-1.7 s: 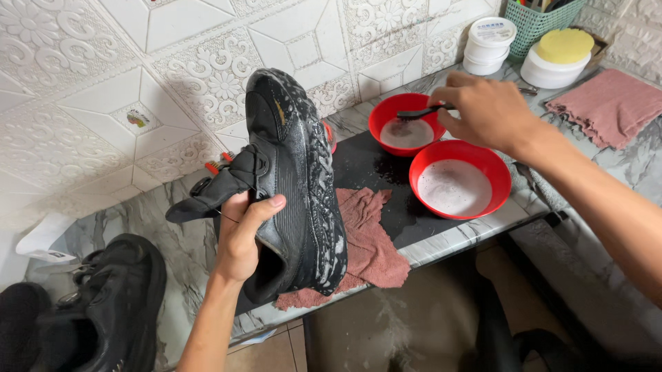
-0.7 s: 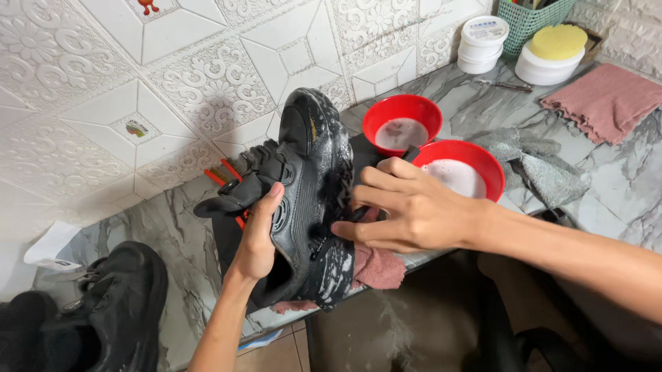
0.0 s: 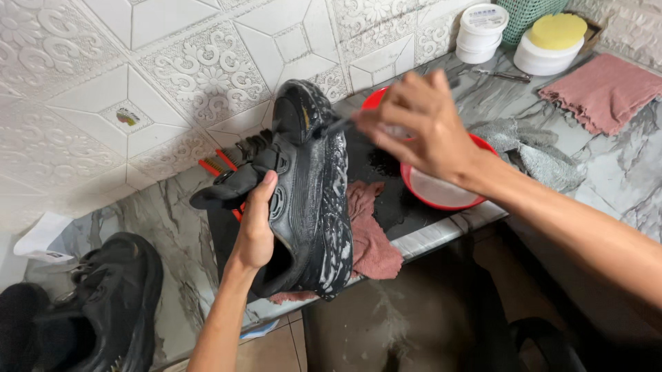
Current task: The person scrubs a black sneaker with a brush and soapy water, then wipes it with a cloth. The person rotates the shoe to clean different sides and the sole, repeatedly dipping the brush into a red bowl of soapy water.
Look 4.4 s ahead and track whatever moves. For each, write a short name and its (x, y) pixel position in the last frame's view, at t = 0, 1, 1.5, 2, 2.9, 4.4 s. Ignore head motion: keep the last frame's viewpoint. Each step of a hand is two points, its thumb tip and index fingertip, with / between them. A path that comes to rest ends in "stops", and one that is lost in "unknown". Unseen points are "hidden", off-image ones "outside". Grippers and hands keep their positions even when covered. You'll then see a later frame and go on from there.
black sneaker with gold marks: (300, 194) (248, 179) (244, 196) (291, 200) (283, 215) (302, 249)
black scrubbing brush: (346, 122) (356, 183) (362, 217) stops
grey cloth: (528, 155) (528, 155) (526, 147) (525, 139) (340, 190) (299, 125)
left hand: (268, 207)/(271, 181) (188, 169)/(231, 140) (181, 192)/(219, 160) (283, 226)/(270, 171) (296, 254)/(293, 263) (295, 276)/(293, 226)
right hand: (366, 135)/(378, 136) (382, 146)/(378, 140) (500, 146)/(510, 105) (527, 115)/(527, 99) (340, 215)/(326, 189) (298, 118)/(296, 141)

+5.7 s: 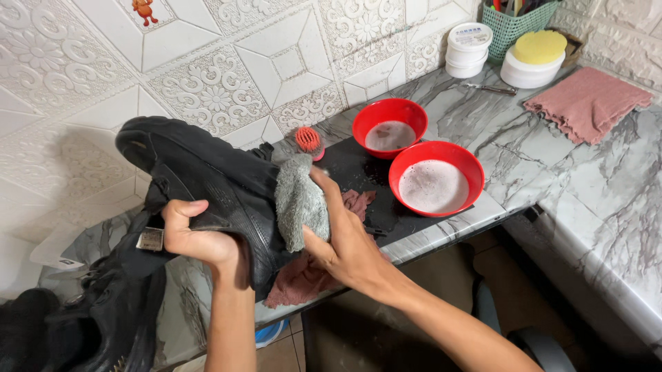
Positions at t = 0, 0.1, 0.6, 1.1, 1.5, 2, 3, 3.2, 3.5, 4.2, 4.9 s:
black sneaker with gold marks: (212, 191) (218, 190) (207, 198) (247, 209) (225, 225) (199, 180) (194, 192) (181, 183) (185, 211) (251, 217) (203, 212)
grey cloth: (300, 202) (305, 196) (326, 161) (317, 164) (261, 165) (266, 229) (270, 276) (253, 230) (322, 280) (361, 209) (318, 241)
left hand: (205, 208)/(203, 211) (212, 206)/(204, 195) (311, 250)/(236, 196) (294, 247)/(273, 233) (249, 217)/(239, 217) (200, 201)/(200, 216) (173, 197)/(166, 190) (174, 193)/(166, 186) (121, 210)/(131, 202) (255, 226)/(246, 212) (214, 231)/(195, 223)
right hand: (305, 234)/(310, 174) (307, 218)/(308, 181) (348, 174)/(349, 205) (324, 148)/(345, 172) (269, 196)/(262, 162) (266, 265)/(268, 251) (283, 288)/(297, 286) (272, 265)/(274, 252) (330, 292)/(329, 294) (369, 225)/(383, 253) (338, 274)/(341, 270)

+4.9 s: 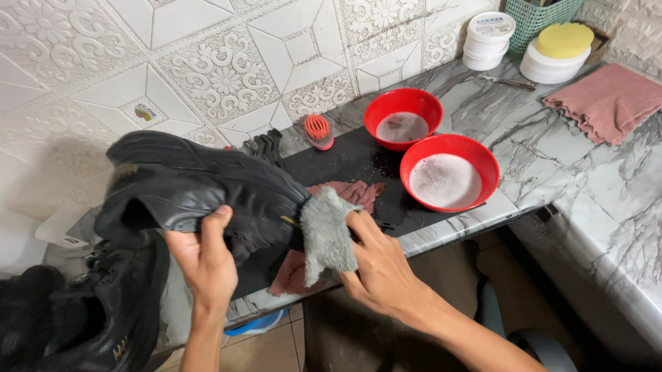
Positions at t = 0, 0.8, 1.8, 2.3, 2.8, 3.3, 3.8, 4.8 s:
black sneaker with gold marks: (212, 196) (211, 189) (263, 234) (229, 202) (288, 203) (301, 203) (293, 204) (245, 202)
grey cloth: (327, 232) (314, 240) (291, 196) (309, 273) (363, 199) (379, 204) (344, 194) (295, 161)
left hand: (222, 216)/(204, 207) (244, 228)/(237, 219) (287, 270)/(288, 234) (237, 237)/(226, 216) (262, 240)/(257, 205) (237, 241)/(256, 208) (339, 290)/(324, 265) (259, 235)/(255, 221)
right hand: (346, 266)/(350, 263) (326, 271)/(332, 269) (309, 229)/(307, 223) (326, 304)/(305, 292) (353, 210)/(371, 168) (411, 169)/(357, 147) (352, 167)/(357, 205) (283, 226)/(265, 180)

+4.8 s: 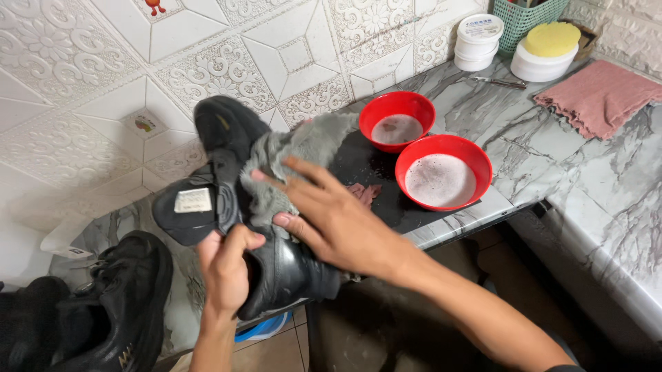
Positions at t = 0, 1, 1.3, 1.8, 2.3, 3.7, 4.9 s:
black sneaker with gold marks: (243, 207) (230, 205) (245, 196) (222, 187) (245, 210) (260, 229) (266, 240)
grey cloth: (290, 165) (335, 245) (321, 266) (318, 274) (305, 250) (296, 266) (303, 237)
left hand: (258, 238)/(254, 225) (222, 257)/(209, 213) (257, 266)/(249, 230) (242, 254)/(235, 240) (241, 272)/(251, 248) (243, 284)/(252, 260) (242, 285)/(264, 265)
right hand: (279, 228)/(261, 184) (320, 230)/(307, 195) (321, 247)/(316, 207) (314, 271)/(321, 248) (313, 269)/(320, 271) (305, 295)/(300, 288) (314, 264)/(317, 258)

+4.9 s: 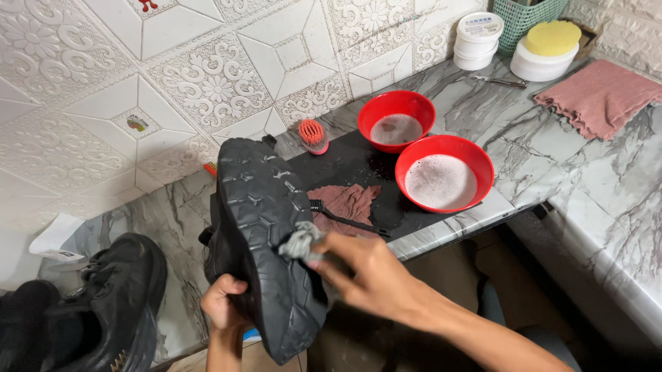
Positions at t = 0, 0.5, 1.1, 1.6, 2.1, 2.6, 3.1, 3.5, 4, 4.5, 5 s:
black sneaker with gold marks: (264, 243) (260, 254) (253, 262) (285, 266) (274, 262) (280, 254) (233, 190) (220, 199) (233, 202) (268, 233) (292, 278)
grey cloth: (302, 243) (271, 229) (363, 276) (323, 200) (328, 180) (309, 189) (304, 274) (304, 210) (305, 239) (305, 291) (292, 191)
left hand: (239, 290)/(261, 268) (246, 305)/(258, 293) (218, 309)/(217, 322) (247, 324)/(243, 329) (239, 318)/(240, 328) (249, 293)/(249, 295) (222, 258)/(227, 268) (225, 256)/(227, 253) (238, 258)/(239, 258) (271, 301)/(274, 304) (258, 319)/(271, 296)
right hand: (313, 271)/(316, 265) (292, 308)/(278, 270) (364, 222)/(359, 237) (326, 233)/(322, 213) (333, 199)/(321, 185) (304, 217)/(292, 188) (285, 298)/(291, 245) (286, 299)/(281, 234) (318, 295)/(301, 247) (278, 307)/(283, 217) (284, 206)/(291, 144)

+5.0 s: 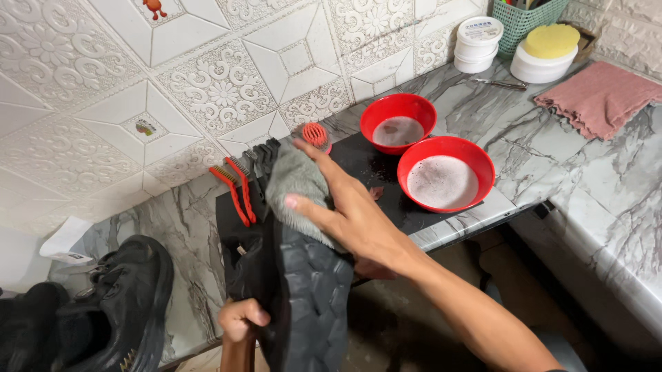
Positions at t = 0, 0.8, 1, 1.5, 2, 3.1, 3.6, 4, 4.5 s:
black sneaker with gold marks: (295, 279) (297, 270) (300, 271) (291, 270) (286, 250) (205, 222) (192, 197) (229, 212) (242, 191)
grey cloth: (297, 191) (346, 222) (337, 202) (302, 192) (344, 143) (334, 234) (309, 233) (358, 267) (287, 228)
left hand: (261, 320)/(274, 297) (253, 320)/(256, 316) (266, 323)/(273, 285) (268, 310)/(273, 294) (251, 297)/(270, 269) (219, 240)/(196, 226) (268, 284)/(257, 257) (203, 220)/(215, 211) (273, 266)/(253, 211)
right hand: (290, 205)/(296, 146) (334, 216)/(316, 203) (333, 203)/(324, 204) (304, 217)/(288, 162) (360, 157)/(321, 146) (334, 284)/(340, 199) (274, 292)/(259, 217) (362, 225)/(338, 196) (284, 254)/(270, 214)

